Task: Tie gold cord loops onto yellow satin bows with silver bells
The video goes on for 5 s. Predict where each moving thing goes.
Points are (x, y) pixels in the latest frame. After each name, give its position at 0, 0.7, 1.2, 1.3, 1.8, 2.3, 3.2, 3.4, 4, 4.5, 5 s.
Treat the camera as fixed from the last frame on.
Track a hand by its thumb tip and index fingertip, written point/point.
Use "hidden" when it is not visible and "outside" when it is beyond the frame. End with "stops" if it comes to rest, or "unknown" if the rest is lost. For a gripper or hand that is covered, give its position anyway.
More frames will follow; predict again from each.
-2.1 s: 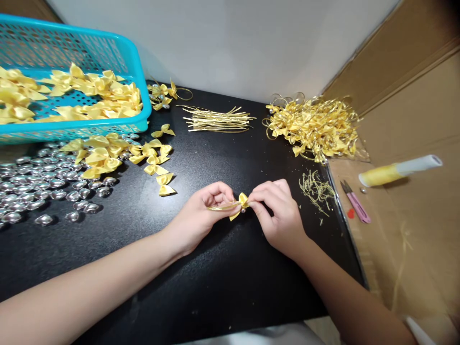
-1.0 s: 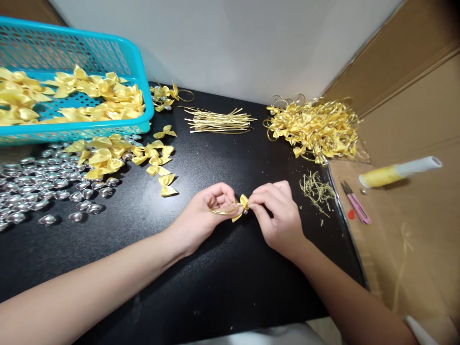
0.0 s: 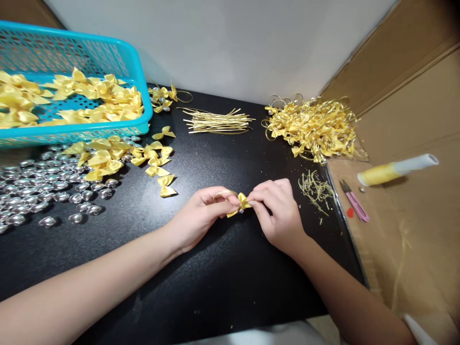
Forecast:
left hand: (243, 207)/(237, 209) (242, 205)/(243, 204) (246, 204)/(247, 203) (246, 205)/(247, 204) (246, 206)/(249, 202) (247, 205)/(249, 204) (244, 203)/(244, 194) (247, 207)/(244, 192) (247, 205)/(235, 201) stops
right hand: (253, 198)/(247, 205) (250, 198)/(248, 207) (249, 198)/(249, 208) (249, 199)/(248, 208) (249, 198)/(248, 208) (247, 199)/(246, 209) (257, 196)/(254, 195) (252, 203)/(249, 202) (247, 205)/(242, 195) (251, 204)/(251, 199) (242, 208)/(242, 208)

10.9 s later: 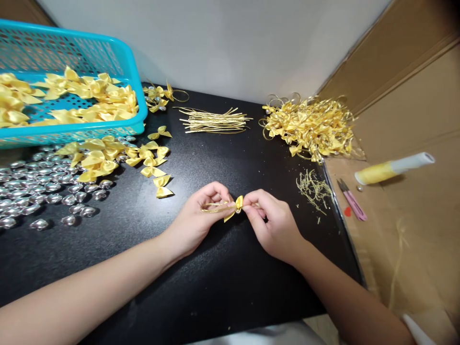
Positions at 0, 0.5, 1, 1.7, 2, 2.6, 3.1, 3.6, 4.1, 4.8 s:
left hand: (240, 207)/(227, 204) (238, 205)/(229, 204) (239, 206)/(225, 206) (238, 205)/(224, 204) (237, 205)/(224, 203) (239, 204)/(226, 207) (237, 201)/(225, 201) (238, 202)/(238, 201) stops
right hand: (248, 204)/(245, 212) (251, 202)/(248, 209) (252, 201)/(245, 210) (243, 205)/(241, 205) (246, 201)/(243, 209) (241, 203)/(237, 203) (294, 185)/(293, 188) (272, 196)/(269, 190) (250, 206)/(250, 198) (249, 206)/(249, 214)

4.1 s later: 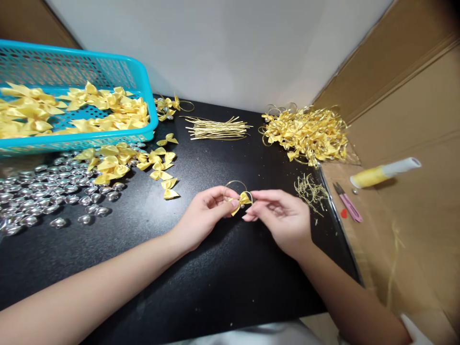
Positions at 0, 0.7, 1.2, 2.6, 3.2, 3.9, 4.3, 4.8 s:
left hand: (241, 202)/(240, 203) (243, 208)/(238, 201) (240, 206)/(239, 203) (238, 202)/(234, 210) (238, 199)/(231, 210) (237, 202)/(234, 213) (238, 203)/(237, 215) (236, 201)/(237, 215)
right hand: (251, 205)/(251, 198) (250, 207)/(249, 214) (251, 210)/(251, 219) (244, 208)/(246, 215) stops

